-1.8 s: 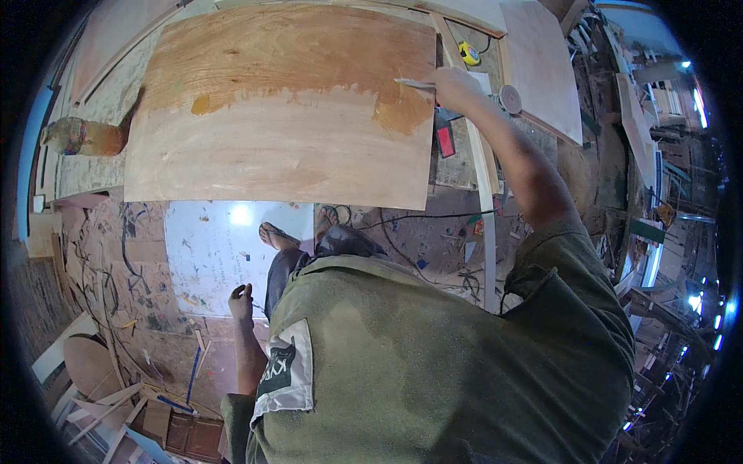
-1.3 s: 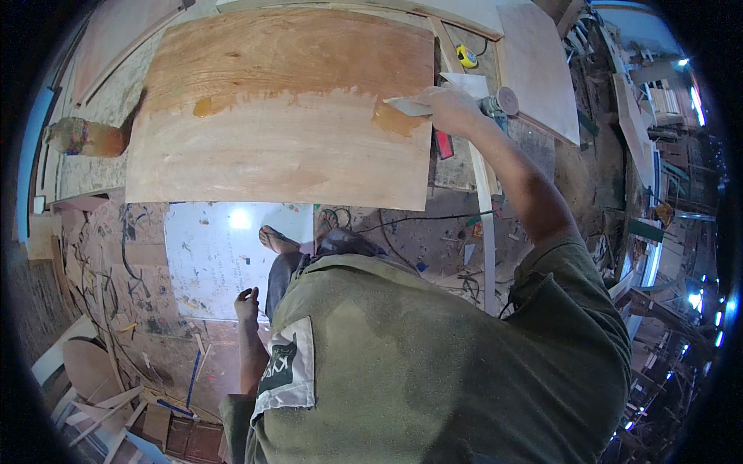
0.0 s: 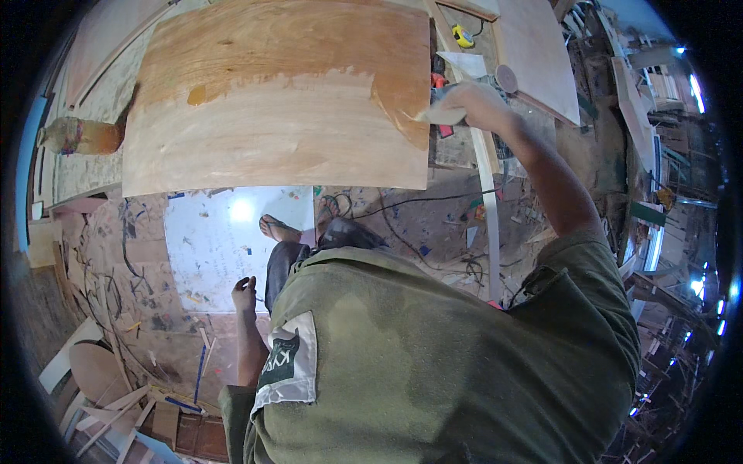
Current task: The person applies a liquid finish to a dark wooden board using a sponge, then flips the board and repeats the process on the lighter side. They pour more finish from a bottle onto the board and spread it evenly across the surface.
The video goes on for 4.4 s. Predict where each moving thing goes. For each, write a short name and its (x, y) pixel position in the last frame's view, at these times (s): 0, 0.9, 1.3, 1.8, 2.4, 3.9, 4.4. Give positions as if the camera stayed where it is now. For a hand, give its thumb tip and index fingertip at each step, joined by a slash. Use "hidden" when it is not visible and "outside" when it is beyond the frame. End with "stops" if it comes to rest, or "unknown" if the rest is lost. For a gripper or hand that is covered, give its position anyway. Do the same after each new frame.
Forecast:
flat spreader card: (439, 115) (443, 204) (386, 98) (391, 147) (352, 89) (339, 67) (298, 176)
left hand: (253, 277)/(249, 277) (259, 270)/(256, 271) (247, 266)/(243, 266) (250, 277)/(247, 278) (204, 244)/(202, 255) (221, 281)/(220, 284) (200, 241)/(199, 241)
right hand: (464, 110)/(446, 104) (470, 198)/(457, 197) (397, 108)/(397, 96) (412, 154)/(407, 150) (374, 97)/(362, 86) (353, 74)/(357, 74) (321, 182)/(305, 171)

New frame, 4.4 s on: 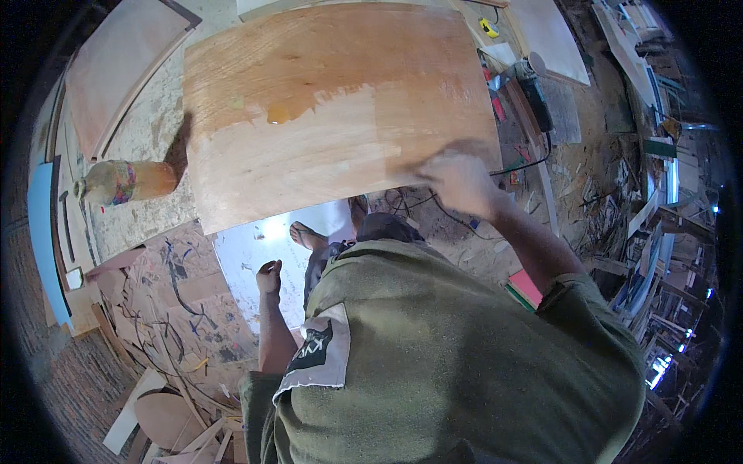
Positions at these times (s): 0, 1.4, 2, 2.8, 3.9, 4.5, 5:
flat spreader card: (412, 176) (287, 112) (345, 105) (347, 193) (305, 230) (262, 94) (255, 146)
left hand: (280, 262)/(275, 262) (261, 276)/(258, 277) (278, 300)/(277, 302) (258, 282)/(255, 284) (276, 295)/(275, 296) (284, 301)/(282, 303) (270, 286)/(268, 286)
right hand: (436, 178)/(417, 171) (314, 108)/(294, 106) (366, 83)/(348, 91) (377, 192)/(358, 186) (329, 216)/(317, 214) (286, 97)/(286, 96) (268, 156)/(268, 147)

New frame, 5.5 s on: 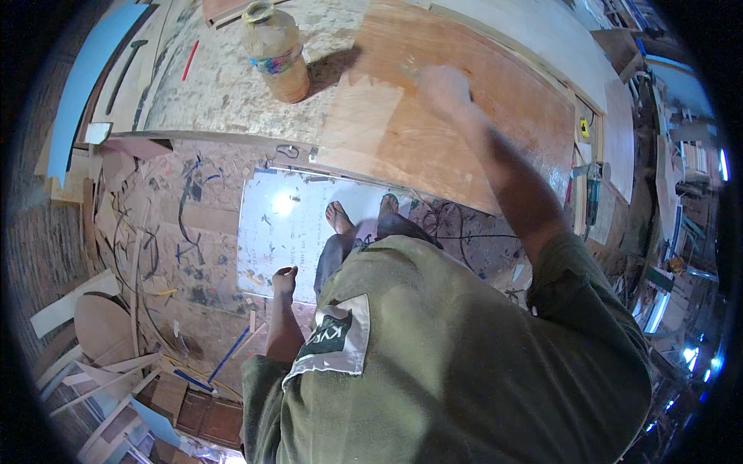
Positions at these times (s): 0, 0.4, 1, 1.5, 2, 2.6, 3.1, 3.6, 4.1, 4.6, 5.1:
flat spreader card: (412, 72) (366, 163) (375, 80) (349, 100) (362, 86) (374, 55) (336, 183) (506, 178) (576, 232) (573, 247) (572, 247)
plastic bottle of amber finish: (276, 53) (276, 53) (276, 53) (276, 53) (276, 53) (276, 53) (276, 53) (282, 45) (528, 72) (586, 124) (583, 126)
left hand: (296, 268)/(292, 269) (290, 252)/(287, 254) (286, 267)/(285, 269) (281, 246)/(279, 247) (283, 263)/(280, 264) (279, 251)/(278, 252) (251, 210)/(247, 212) (306, 65)/(276, 39) (487, 76)/(507, 47) (570, 111)/(576, 110) (567, 111)/(575, 112)
right hand: (425, 89)/(423, 86) (382, 166)/(383, 162) (396, 91)/(399, 89) (370, 122)/(372, 120) (372, 100)/(376, 101) (392, 63)/(389, 60) (365, 193)/(355, 187) (508, 199)/(510, 194) (575, 242)/(574, 240) (569, 256)/(571, 252) (565, 258)/(571, 254)

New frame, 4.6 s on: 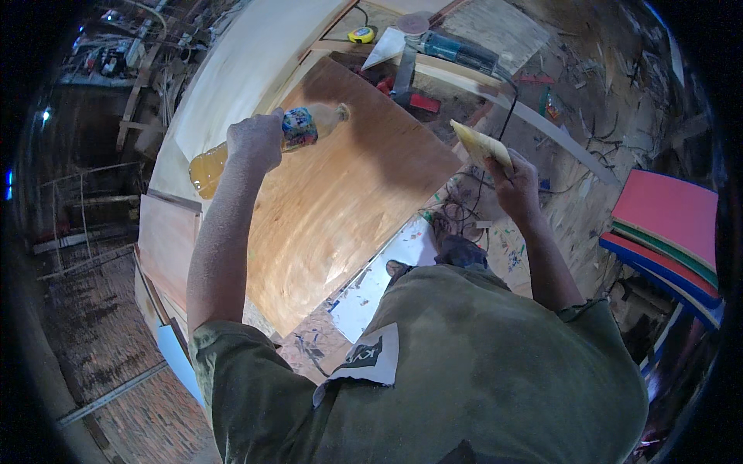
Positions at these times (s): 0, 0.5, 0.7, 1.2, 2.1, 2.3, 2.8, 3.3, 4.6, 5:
flat spreader card: (481, 146) (488, 141) (485, 141) (482, 141) (334, 187) (319, 199) (371, 136) (368, 111) (379, 110) (414, 98)
plastic bottle of amber finish: (269, 143) (283, 128) (285, 130) (287, 133) (268, 224) (252, 246) (214, 326) (222, 323) stops
left hand: (269, 146)/(273, 127) (278, 134)/(284, 116) (279, 140)/(285, 116) (283, 143)/(288, 116) (280, 245)/(261, 214) (271, 263)/(250, 236) (224, 317)/(207, 321) (231, 313)/(215, 321) (380, 347)/(383, 350) (380, 339)/(379, 342)
right hand: (488, 162)/(489, 150) (496, 162)/(498, 147) (494, 160)/(495, 147) (492, 156)/(494, 149) (364, 201)/(342, 181) (352, 208)/(333, 190) (393, 138)/(375, 131) (385, 110)/(369, 105) (392, 98)/(375, 98) (420, 80)/(410, 89)

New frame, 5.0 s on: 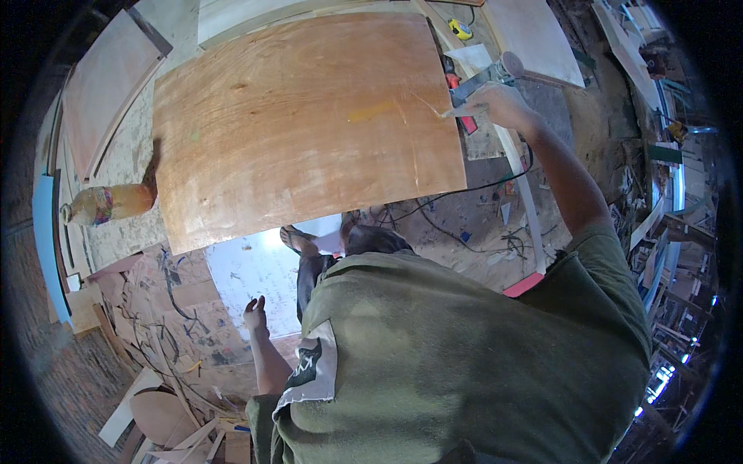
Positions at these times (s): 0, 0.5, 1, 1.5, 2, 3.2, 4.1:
flat spreader card: (464, 109) (436, 121) (463, 201) (392, 91) (411, 205) (368, 216) (340, 191)
left hand: (262, 295)/(256, 297) (262, 282)/(253, 283) (277, 277)/(268, 276) (276, 285)/(265, 284) (272, 285)/(264, 283) (273, 289)/(268, 288) (271, 301)/(265, 300)
right hand: (482, 102)/(467, 100) (465, 121)/(450, 116) (488, 197)/(472, 188) (418, 104)/(407, 92) (443, 211)/(429, 203) (394, 214)/(382, 205) (367, 194)/(357, 184)

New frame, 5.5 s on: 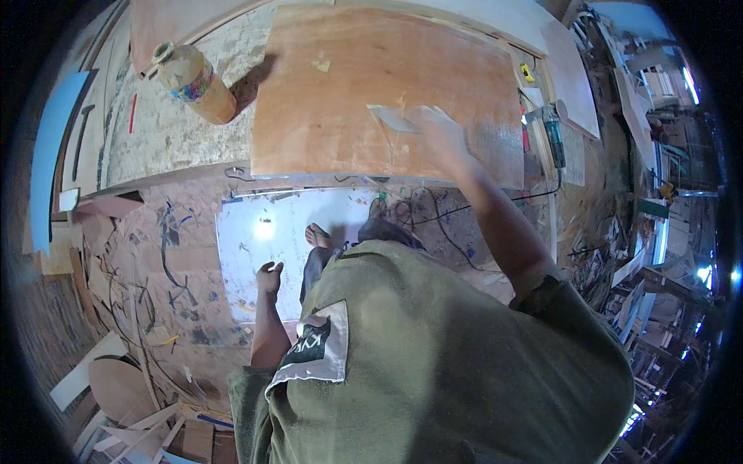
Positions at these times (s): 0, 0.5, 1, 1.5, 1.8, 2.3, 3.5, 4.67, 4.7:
flat spreader card: (392, 118) (407, 98) (363, 118) (365, 110) (327, 185) (352, 89) (256, 149) (351, 80) (347, 80)
left hand: (283, 264)/(274, 263) (282, 286)/(274, 285) (271, 271)/(263, 271) (287, 287)/(280, 289) (290, 274)/(282, 275) (260, 262)/(252, 260) (227, 257)/(222, 257) (218, 242)/(216, 241) (218, 244)/(217, 243)
right hand: (421, 135)/(409, 125) (422, 106)/(424, 104) (390, 133)/(377, 123) (384, 120)/(383, 118) (360, 183)/(352, 177) (365, 108)/(360, 103) (273, 168)/(277, 164) (364, 100)/(361, 93) (365, 100)/(360, 93)

